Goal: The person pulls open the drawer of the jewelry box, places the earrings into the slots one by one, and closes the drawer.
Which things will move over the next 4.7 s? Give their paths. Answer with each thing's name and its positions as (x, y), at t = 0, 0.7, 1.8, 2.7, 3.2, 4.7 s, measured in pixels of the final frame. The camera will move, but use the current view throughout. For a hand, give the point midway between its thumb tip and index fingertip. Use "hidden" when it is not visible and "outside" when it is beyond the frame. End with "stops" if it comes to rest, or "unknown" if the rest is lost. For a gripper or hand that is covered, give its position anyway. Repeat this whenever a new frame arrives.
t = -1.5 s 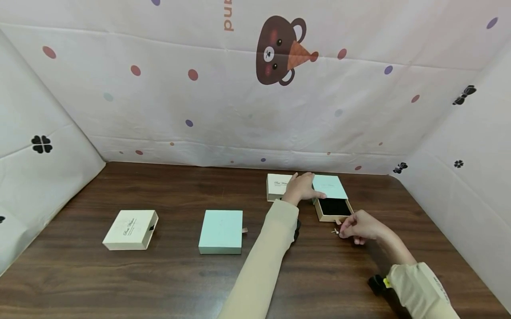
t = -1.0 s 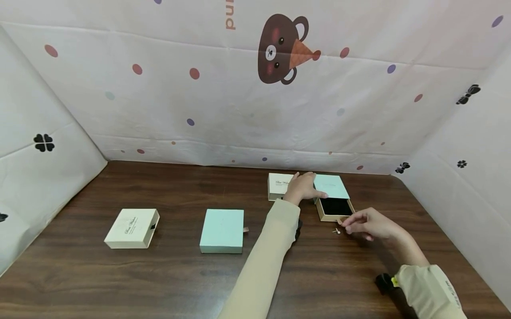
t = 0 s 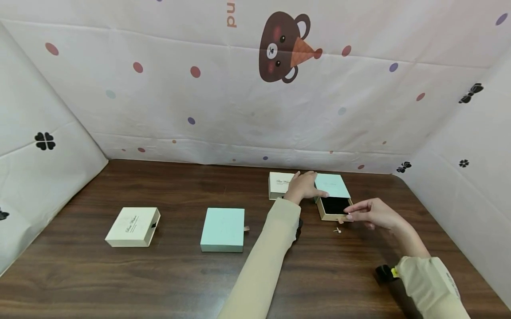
right hand: (351, 216) (348, 207) (343, 207) (343, 208) (343, 210) (352, 212)

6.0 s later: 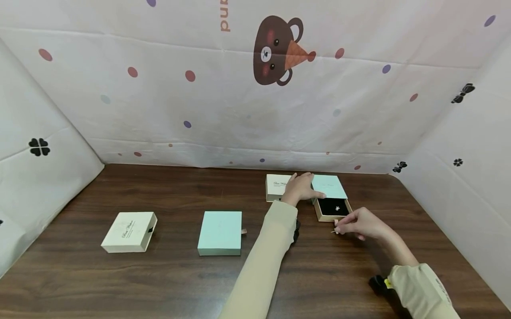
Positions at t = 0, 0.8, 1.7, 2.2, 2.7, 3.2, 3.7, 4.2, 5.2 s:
small sparkly earring: (335, 230) (334, 232) (338, 227) (336, 221) (335, 214) (335, 210) (333, 208) (329, 206) (328, 209)
right hand: (340, 231) (337, 235) (342, 231) (341, 224) (340, 216) (339, 211) (337, 207) (333, 208) (331, 209)

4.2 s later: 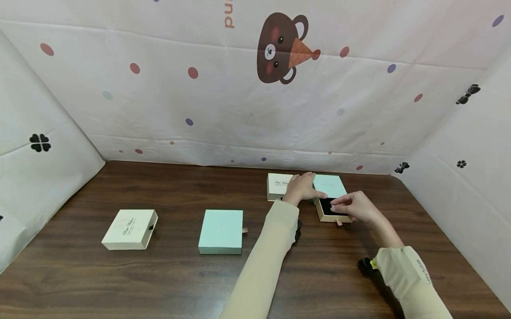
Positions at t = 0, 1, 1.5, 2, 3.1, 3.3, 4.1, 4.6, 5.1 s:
right hand: (335, 208) (333, 209) (333, 211) (337, 208) (359, 221) (360, 221) (358, 218) (356, 215) (355, 209)

